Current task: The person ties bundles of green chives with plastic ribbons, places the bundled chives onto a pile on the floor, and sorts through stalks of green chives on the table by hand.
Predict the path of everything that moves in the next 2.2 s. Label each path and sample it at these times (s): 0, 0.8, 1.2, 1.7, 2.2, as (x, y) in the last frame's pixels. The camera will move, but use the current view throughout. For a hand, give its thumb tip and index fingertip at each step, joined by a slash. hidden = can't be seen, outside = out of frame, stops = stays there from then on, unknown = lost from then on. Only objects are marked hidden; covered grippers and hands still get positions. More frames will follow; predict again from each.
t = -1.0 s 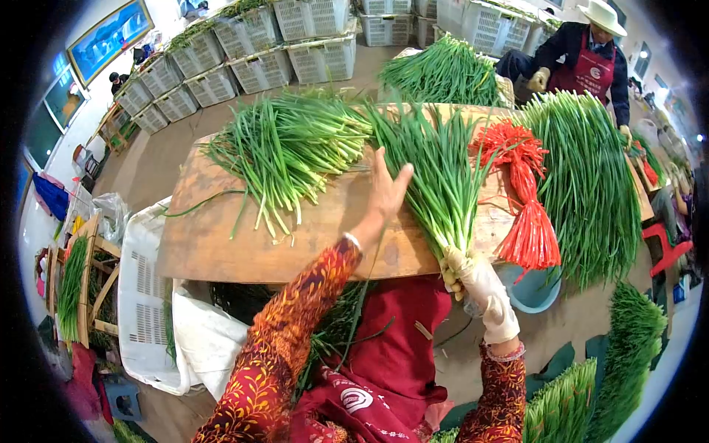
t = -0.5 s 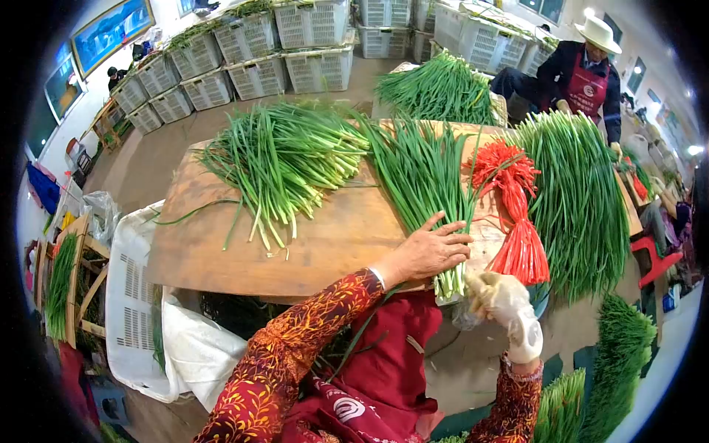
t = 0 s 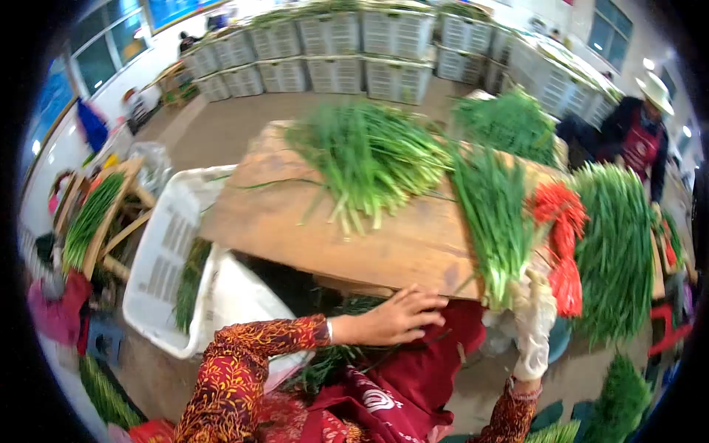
a few green chive stalks: hidden hidden hidden (314, 205) (309, 235)
left hand: (420, 333)/(440, 320) (293, 297)/(300, 285) (306, 271)/(309, 260) (311, 263)/(325, 255) (317, 258)/(328, 257)
right hand: (516, 285)/(531, 273) (335, 205)/(338, 213) (329, 294)/(334, 283) (339, 255)/(335, 265) (333, 279)/(331, 288)

